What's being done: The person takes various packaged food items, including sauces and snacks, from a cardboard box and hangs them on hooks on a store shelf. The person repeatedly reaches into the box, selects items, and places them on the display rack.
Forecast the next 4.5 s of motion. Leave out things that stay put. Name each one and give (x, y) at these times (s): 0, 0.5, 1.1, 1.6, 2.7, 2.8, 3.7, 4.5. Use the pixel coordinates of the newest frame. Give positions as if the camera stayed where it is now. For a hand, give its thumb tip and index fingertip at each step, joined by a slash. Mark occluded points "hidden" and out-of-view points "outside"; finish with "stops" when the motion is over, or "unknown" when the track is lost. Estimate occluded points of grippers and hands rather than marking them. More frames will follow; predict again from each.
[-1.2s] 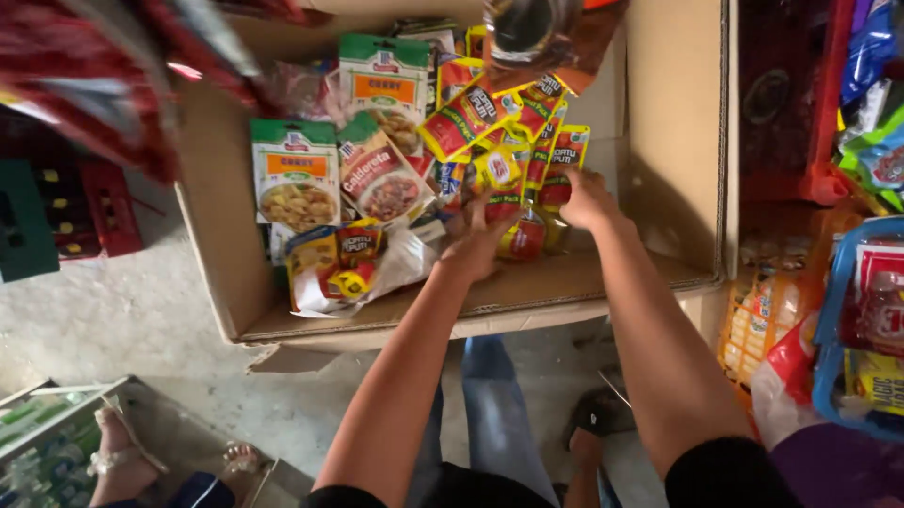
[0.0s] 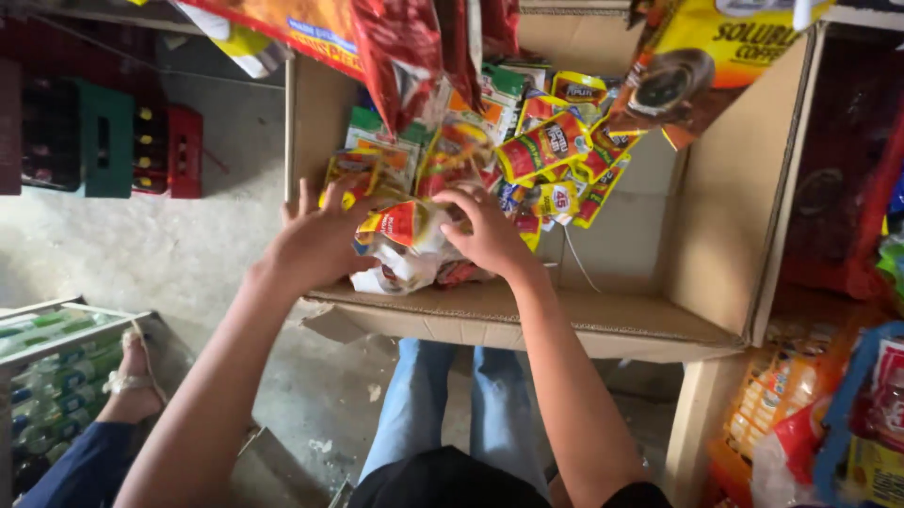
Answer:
red and yellow Datu Puti sauce pouch: hidden hidden hidden hidden hidden hidden (422, 233) (294, 256)
bunch of red and yellow sauce sachets: (565, 162) (547, 166) (559, 174) (548, 180) (529, 174) stops
left hand: (379, 260)/(391, 196) (528, 183)/(503, 118) (547, 184)/(551, 148) (535, 200)/(536, 170) (376, 259)/(359, 192) (376, 265)/(370, 213) (377, 276)/(353, 211) (184, 315)/(186, 308)
right hand: (443, 230)/(442, 202) (589, 175)/(604, 171) (562, 156)/(608, 145) (565, 164)/(563, 168) (393, 202)/(420, 140) (379, 222)/(361, 169) (400, 242)/(435, 208) (144, 283)/(157, 243)

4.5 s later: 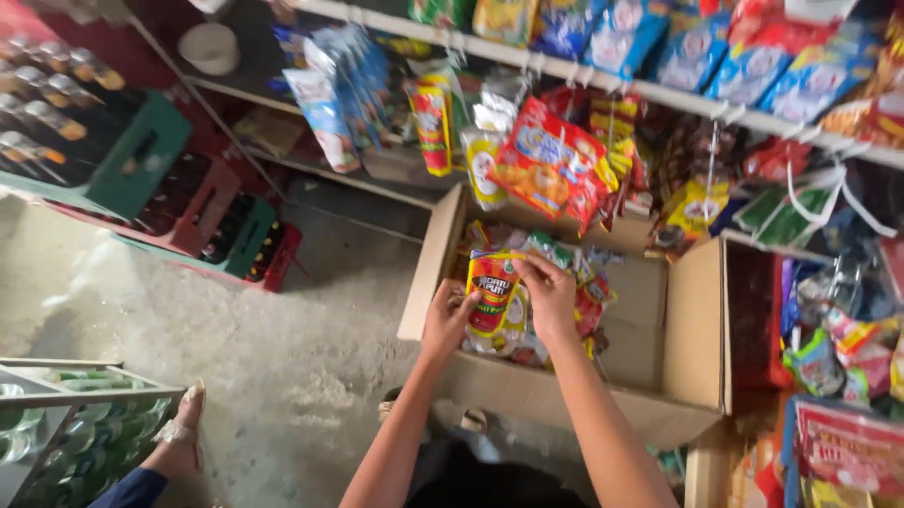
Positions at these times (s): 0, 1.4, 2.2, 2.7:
red and yellow Datu Puti sauce pouch: (492, 292) (423, 157) (444, 90) (444, 104)
left hand: (478, 294)/(469, 294) (396, 151)/(394, 157) (437, 116)/(433, 82) (485, 245)/(485, 244)
right hand: (517, 263)/(514, 253) (416, 92)/(418, 85) (427, 65)/(442, 36) (477, 240)/(477, 221)

